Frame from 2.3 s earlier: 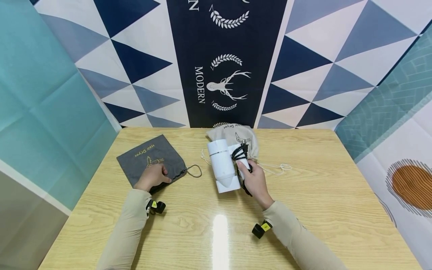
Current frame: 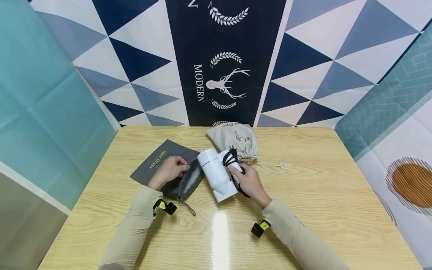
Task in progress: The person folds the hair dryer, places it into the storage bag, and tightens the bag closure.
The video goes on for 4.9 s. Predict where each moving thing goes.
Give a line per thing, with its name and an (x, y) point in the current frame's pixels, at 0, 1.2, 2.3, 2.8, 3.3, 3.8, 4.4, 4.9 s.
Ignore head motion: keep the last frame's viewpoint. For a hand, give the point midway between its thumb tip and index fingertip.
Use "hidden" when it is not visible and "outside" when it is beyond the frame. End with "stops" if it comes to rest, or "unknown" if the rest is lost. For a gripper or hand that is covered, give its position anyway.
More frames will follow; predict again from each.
white hair dryer with black cord: (219, 174) (216, 187) (216, 188) (217, 190) (214, 193) (217, 190) stops
dark gray drawstring bag: (165, 165) (170, 168) (176, 162) (184, 157) (191, 157) (193, 158) (190, 158) (189, 159)
left hand: (195, 167) (208, 166) (218, 153) (221, 162) (224, 163) (213, 174) (209, 173) (213, 174)
right hand: (238, 168) (231, 179) (227, 180) (229, 180) (229, 181) (231, 177) (240, 187) (239, 182)

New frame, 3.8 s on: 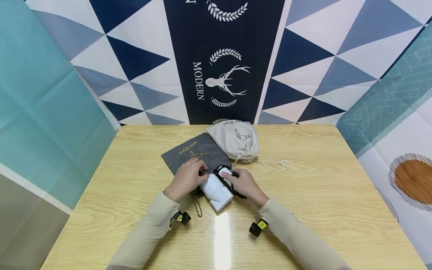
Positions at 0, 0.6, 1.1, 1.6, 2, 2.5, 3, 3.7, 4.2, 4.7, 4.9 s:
dark gray drawstring bag: (193, 157) (190, 157) (189, 158) (188, 159) (188, 159) (189, 166) stops
left hand: (214, 173) (209, 172) (213, 173) (217, 171) (220, 173) (219, 179) (218, 182) (219, 184) (220, 182) (211, 185) (208, 186)
right hand: (231, 175) (241, 186) (240, 181) (232, 172) (229, 171) (220, 170) (234, 176) (222, 178) (221, 173) (224, 171) (229, 168)

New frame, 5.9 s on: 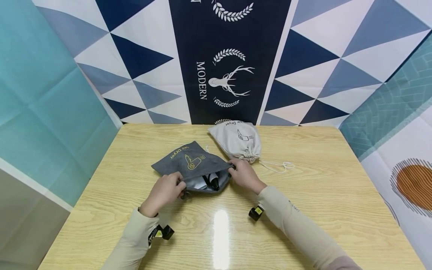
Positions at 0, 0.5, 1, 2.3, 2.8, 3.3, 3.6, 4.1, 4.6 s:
left hand: (190, 186) (196, 189) (193, 187) (175, 199) (169, 186) (175, 175) (182, 165) (177, 154) (164, 153)
right hand: (235, 165) (234, 168) (235, 171) (247, 183) (265, 175) (260, 171) (253, 161) (245, 160) (250, 165)

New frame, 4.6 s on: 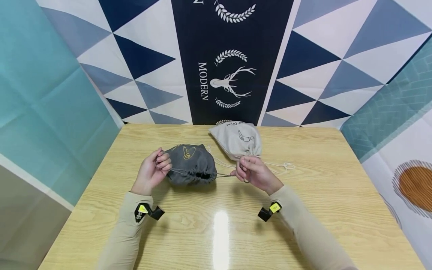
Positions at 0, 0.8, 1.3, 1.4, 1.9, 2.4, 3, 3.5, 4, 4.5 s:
dark gray drawstring bag: (190, 163) (187, 157) (186, 150) stops
left hand: (166, 153) (160, 148) (160, 143) (162, 143) (166, 148) (158, 152) (158, 154) (157, 156) (158, 158) (158, 159)
right hand: (251, 166) (250, 176) (242, 168) (242, 167) (249, 162) (258, 164) (260, 169) (260, 171) stops

